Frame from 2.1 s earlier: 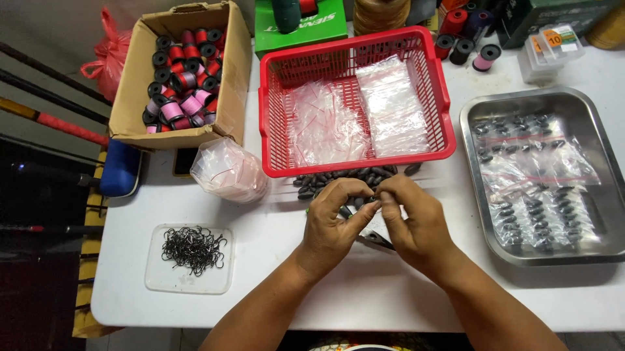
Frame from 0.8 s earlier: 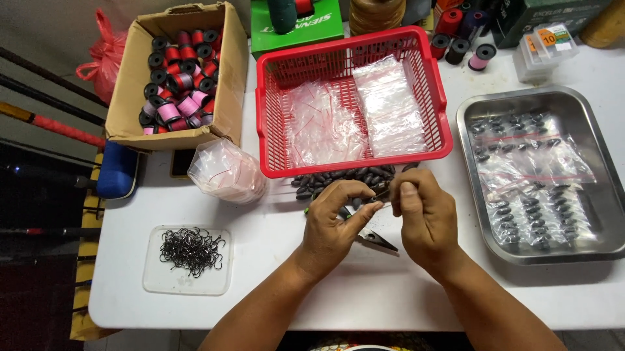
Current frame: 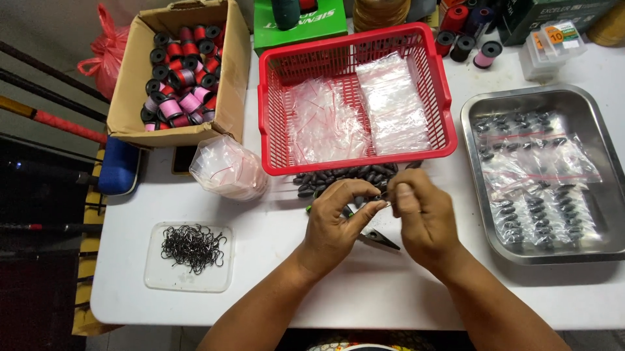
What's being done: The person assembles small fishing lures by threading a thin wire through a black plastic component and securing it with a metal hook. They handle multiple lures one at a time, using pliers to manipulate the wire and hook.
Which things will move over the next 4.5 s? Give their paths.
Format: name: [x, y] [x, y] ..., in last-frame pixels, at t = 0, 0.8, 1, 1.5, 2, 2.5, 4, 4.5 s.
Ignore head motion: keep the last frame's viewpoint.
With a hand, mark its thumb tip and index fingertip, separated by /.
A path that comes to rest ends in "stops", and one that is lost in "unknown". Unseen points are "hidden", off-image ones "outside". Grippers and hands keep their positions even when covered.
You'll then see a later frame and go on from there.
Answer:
small black lure body: [376, 197] [379, 195] [382, 196] [380, 195] [382, 198] [383, 200] [387, 205] [390, 207]
thin metal wire: [386, 205] [387, 206] [388, 207] [384, 211] [392, 208] [387, 217] [392, 222] [395, 224]
left hand: [381, 199]/[377, 191] [383, 196]/[382, 188] [384, 197]/[383, 189] [383, 197]/[386, 188] [384, 197]/[388, 189] [385, 198]/[389, 192] [385, 204]/[390, 195] [386, 205]/[392, 198]
right hand: [405, 184]/[388, 195] [397, 188]/[385, 197] [404, 187]/[390, 196] [400, 186]/[386, 195] [408, 183]/[393, 199] [403, 188]/[390, 198] [405, 193]/[396, 209] [405, 192]/[398, 211]

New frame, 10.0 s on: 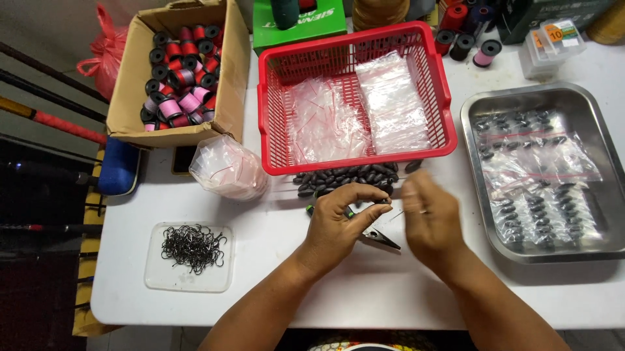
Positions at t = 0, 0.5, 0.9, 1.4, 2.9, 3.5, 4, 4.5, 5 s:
right hand: [410, 182]/[401, 199] [412, 180]/[403, 196] [403, 185]/[399, 203] [409, 183]/[402, 201] [394, 189]/[390, 208] [390, 186]/[390, 205] [399, 182]/[394, 199] [406, 181]/[400, 198] [406, 178]/[401, 196]

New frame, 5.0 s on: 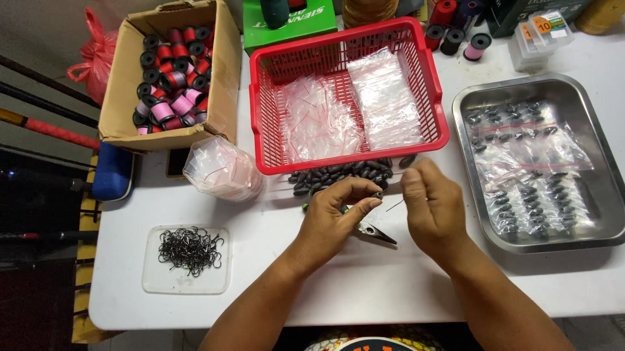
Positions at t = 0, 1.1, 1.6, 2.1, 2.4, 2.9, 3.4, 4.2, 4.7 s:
thin metal wire: [394, 206] [386, 219] [386, 219] [388, 214] [389, 211] [392, 208] [393, 207] [392, 214] [390, 213]
right hand: [401, 175]/[397, 193] [391, 183]/[390, 198] [386, 183]/[386, 200] [382, 182]/[384, 200] [389, 180]/[389, 197] [395, 179]/[392, 195] stops

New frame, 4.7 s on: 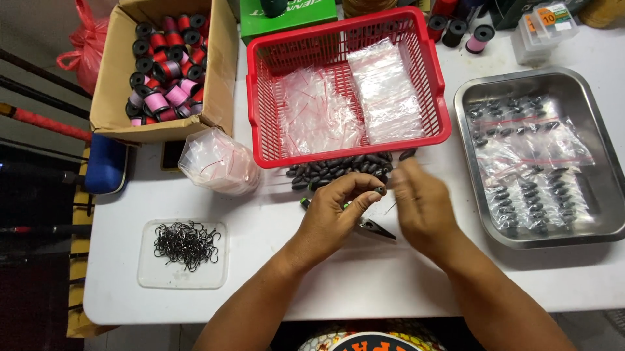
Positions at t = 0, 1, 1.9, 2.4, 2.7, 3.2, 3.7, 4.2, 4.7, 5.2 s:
right hand: [398, 171]/[392, 187] [395, 174]/[390, 196] [401, 167]/[392, 194] [386, 176]/[383, 196] [381, 176]/[380, 196] [401, 168]/[397, 187] [398, 169]/[394, 190] [407, 166]/[401, 187] [386, 175]/[384, 196] [384, 177]/[378, 196]

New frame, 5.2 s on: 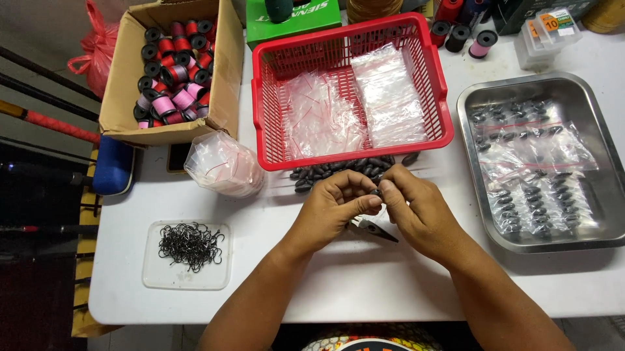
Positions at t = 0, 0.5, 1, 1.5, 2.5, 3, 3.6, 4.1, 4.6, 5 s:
thin metal wire: [383, 212] [380, 213] [381, 211] [380, 209] [388, 176] [389, 178] [383, 181] [384, 182] [382, 184] [390, 198]
right hand: [386, 179]/[380, 198] [385, 178]/[379, 194] [384, 179]/[378, 189] [383, 178]/[376, 180] [388, 177]/[384, 177] [391, 177]/[381, 174] [393, 173]/[381, 174] [398, 170]/[388, 172] stops

